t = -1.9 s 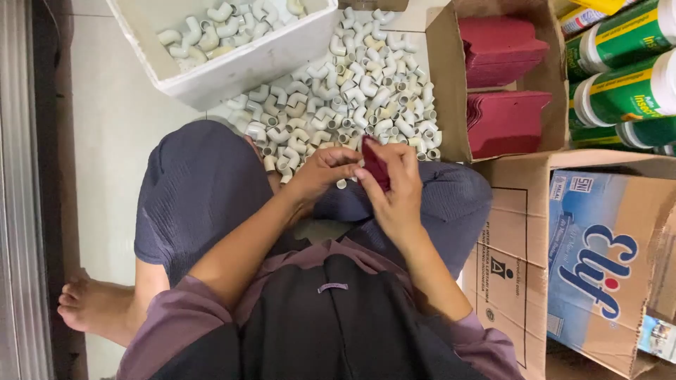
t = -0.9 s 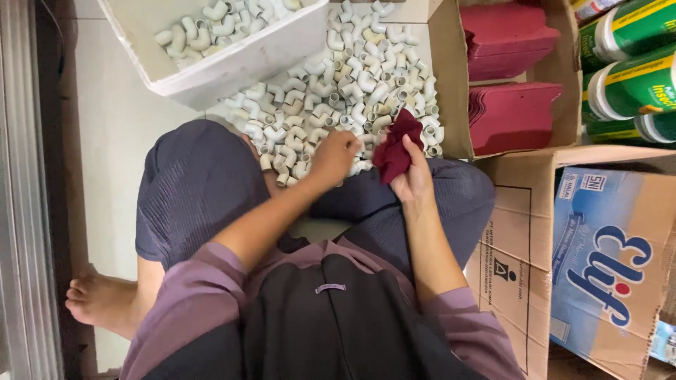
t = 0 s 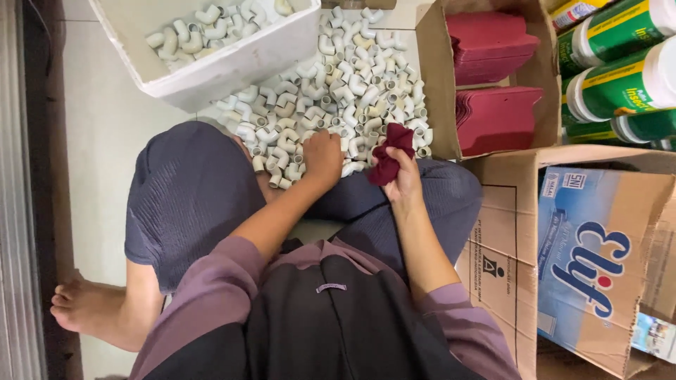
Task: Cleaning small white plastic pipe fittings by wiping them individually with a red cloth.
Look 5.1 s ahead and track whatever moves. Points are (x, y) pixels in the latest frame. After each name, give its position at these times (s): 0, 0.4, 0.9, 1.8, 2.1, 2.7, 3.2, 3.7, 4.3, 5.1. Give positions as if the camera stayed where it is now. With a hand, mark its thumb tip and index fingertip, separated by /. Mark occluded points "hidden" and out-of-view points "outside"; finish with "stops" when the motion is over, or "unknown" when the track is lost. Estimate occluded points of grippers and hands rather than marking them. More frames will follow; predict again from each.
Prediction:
dark red cloth: (391, 153) (353, 144) (338, 163) (340, 185) (331, 151) (370, 178) (382, 161) (404, 145) (381, 149) (355, 148)
white plastic elbow fitting: hidden (342, 153) (321, 160) (320, 145) (316, 151) (334, 149) hidden hidden hidden hidden
white plastic elbow fitting: hidden hidden hidden hidden hidden hidden hidden hidden (357, 132) (339, 135)
left hand: (340, 154)/(334, 144) (343, 150)/(349, 151) (323, 141)/(331, 149) (324, 152)/(325, 128) (328, 163)/(321, 133) (331, 158)/(331, 141) (277, 100)/(280, 102) (321, 105)/(317, 99) (357, 141)/(351, 131) (332, 138)/(334, 129)
right hand: (386, 149)/(392, 139) (361, 148)/(350, 129) (324, 172)/(327, 154) (330, 159)/(330, 169) (330, 161)/(328, 141) (381, 144)/(359, 160) (394, 129)/(374, 137) (396, 147)/(402, 136) (389, 137)/(388, 131) (357, 160)/(357, 148)

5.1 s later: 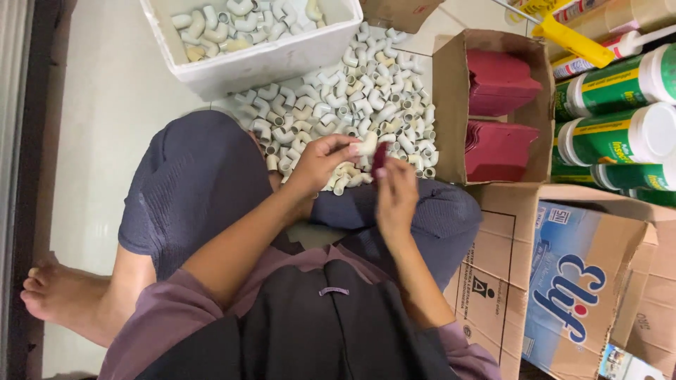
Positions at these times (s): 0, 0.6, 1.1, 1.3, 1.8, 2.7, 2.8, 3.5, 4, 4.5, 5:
dark red cloth: (379, 159) (389, 205) (383, 188) (383, 194) (390, 174) (378, 192) (391, 187) (425, 160) (409, 159) (386, 172) (369, 169)
white plastic elbow fitting: (365, 145) (370, 184) (364, 170) (371, 165) (367, 158) (367, 160) (344, 123) hidden hidden hidden hidden
white plastic elbow fitting: hidden hidden hidden hidden hidden hidden hidden hidden (368, 126) (366, 165) (350, 162)
left hand: (359, 147)/(360, 139) (378, 194)/(379, 176) (373, 179)/(373, 162) (375, 174)/(375, 151) (367, 160)/(371, 155) (367, 168)/(360, 159) (350, 124)/(340, 114) (364, 106)/(357, 101) (371, 134)/(362, 127) (363, 170)/(365, 157) (355, 152)/(358, 154)
right hand: (380, 172)/(382, 160) (372, 169)/(364, 169) (380, 167)/(384, 169) (387, 167)/(379, 169) (398, 163)/(397, 158) (378, 161)/(370, 168) (393, 157)/(378, 163) (419, 158)/(419, 147) (424, 148)/(414, 149) (396, 155)/(386, 151) (353, 173)/(363, 165)

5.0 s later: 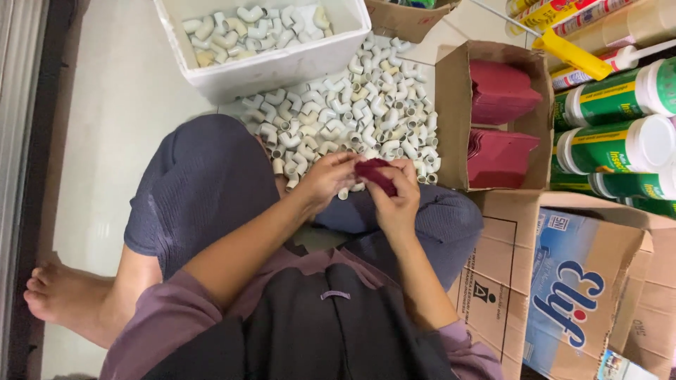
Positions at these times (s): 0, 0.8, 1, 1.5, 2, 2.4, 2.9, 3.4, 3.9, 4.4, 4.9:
dark red cloth: (376, 174) (385, 172) (380, 177) (388, 167) (386, 196) (377, 165) (423, 163) (418, 163) (390, 161) (399, 170) (392, 179)
white plastic elbow fitting: (357, 168) (372, 162) (371, 159) (379, 172) (364, 154) (339, 127) hidden hidden hidden hidden hidden
white plastic elbow fitting: hidden hidden hidden hidden hidden hidden hidden (391, 119) (389, 138) (385, 166) (370, 156)
left hand: (362, 158)/(364, 160) (369, 166)/(373, 150) (363, 160)/(375, 146) (373, 175)/(370, 156) (365, 159)/(365, 150) (331, 127)/(327, 123) (326, 62)/(326, 56) (395, 126)/(384, 119) (389, 160)/(378, 168) (384, 175)/(384, 170) (365, 168)/(366, 151)
right hand: (360, 178)/(370, 171) (375, 171)/(387, 175) (365, 177)/(376, 174) (390, 175)/(387, 159) (394, 166)/(380, 180) (372, 176)/(366, 160) (418, 166)/(425, 144) (410, 164)/(420, 148) (384, 171)/(378, 154) (387, 172)/(391, 156) (376, 175)/(380, 169)

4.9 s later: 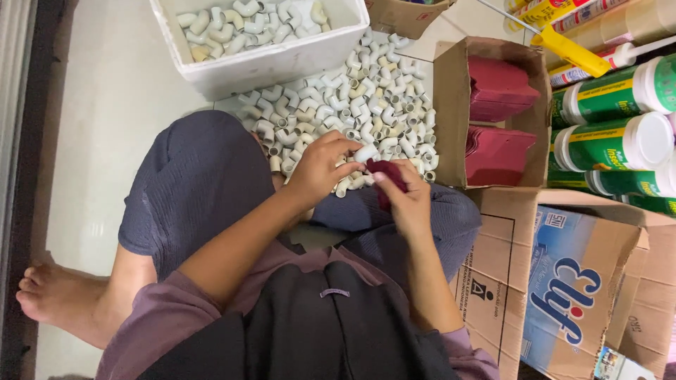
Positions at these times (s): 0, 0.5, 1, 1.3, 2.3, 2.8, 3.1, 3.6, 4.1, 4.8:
dark red cloth: (388, 177) (380, 167) (393, 173) (391, 191) (408, 170) (400, 169) (394, 171) (371, 164) (376, 182) (383, 174)
white plastic elbow fitting: (365, 154) (370, 170) (373, 167) (382, 169) hidden hidden hidden hidden hidden hidden
white plastic elbow fitting: hidden hidden hidden hidden hidden hidden (344, 150) (365, 155) (367, 166) (359, 161)
left hand: (360, 167)/(361, 149) (375, 177)/(378, 163) (367, 171)/(374, 164) (373, 177)/(377, 160) (249, 40)/(257, 37) (317, 160)/(318, 160) (345, 155)/(339, 148) (355, 152)/(363, 156) (364, 179)/(360, 162) (355, 154)/(359, 147)
right hand: (371, 173)/(376, 167) (388, 169)/(383, 154) (373, 176)/(389, 162) (403, 159)/(389, 162) (410, 168)/(402, 153) (397, 171)/(399, 155) (396, 161)/(396, 153) (368, 174)/(366, 159) (375, 176)/(373, 158) (360, 176)/(375, 175)

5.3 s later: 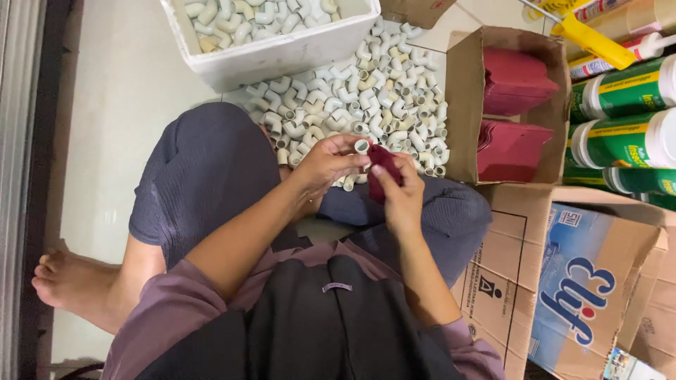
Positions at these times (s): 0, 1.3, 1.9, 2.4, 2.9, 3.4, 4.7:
dark red cloth: (382, 170) (411, 168) (406, 169) (404, 169) (388, 158) (371, 168) (377, 159)
white plastic elbow fitting: hidden hidden hidden (370, 148) (375, 158) (357, 153) (357, 157)
left hand: (368, 159)/(368, 140) (278, 25)/(268, 21) (342, 152)/(339, 146) (372, 149)/(366, 140) (372, 159)/(378, 155) (361, 151)/(366, 155) (372, 172)/(374, 151)
right hand: (375, 167)/(380, 166) (408, 164)/(404, 146) (399, 165)/(402, 149) (422, 153)/(402, 149) (395, 158)/(398, 142) (365, 175)/(365, 163) (365, 163)/(375, 154)

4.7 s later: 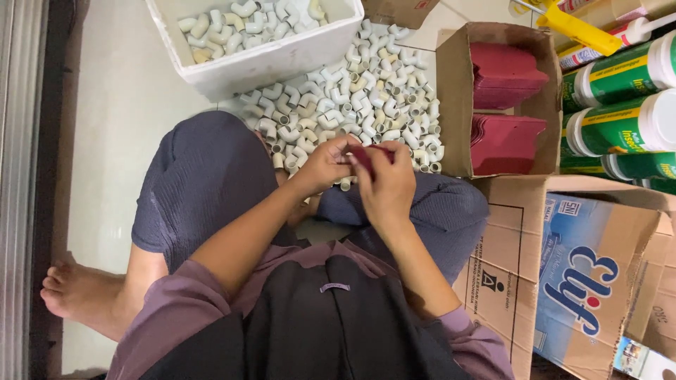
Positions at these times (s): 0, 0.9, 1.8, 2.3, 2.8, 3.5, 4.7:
dark red cloth: (367, 157) (385, 168) (364, 150) (364, 157) (378, 155) (377, 166) (412, 165)
white plastic elbow fitting: hidden hidden (350, 133) (354, 156) (362, 146) (364, 155) hidden
left hand: (365, 171)/(365, 150) (333, 154)/(335, 155) (363, 165)/(356, 142) (360, 167)/(357, 142) (364, 151)/(362, 143) (363, 151)/(369, 140) (298, 28)/(291, 22)
right hand: (355, 161)/(364, 152) (377, 176)/(385, 150) (364, 155)/(358, 143) (366, 152)/(361, 146) (359, 162)/(374, 148) (367, 162)/(375, 159) (412, 147)/(413, 144)

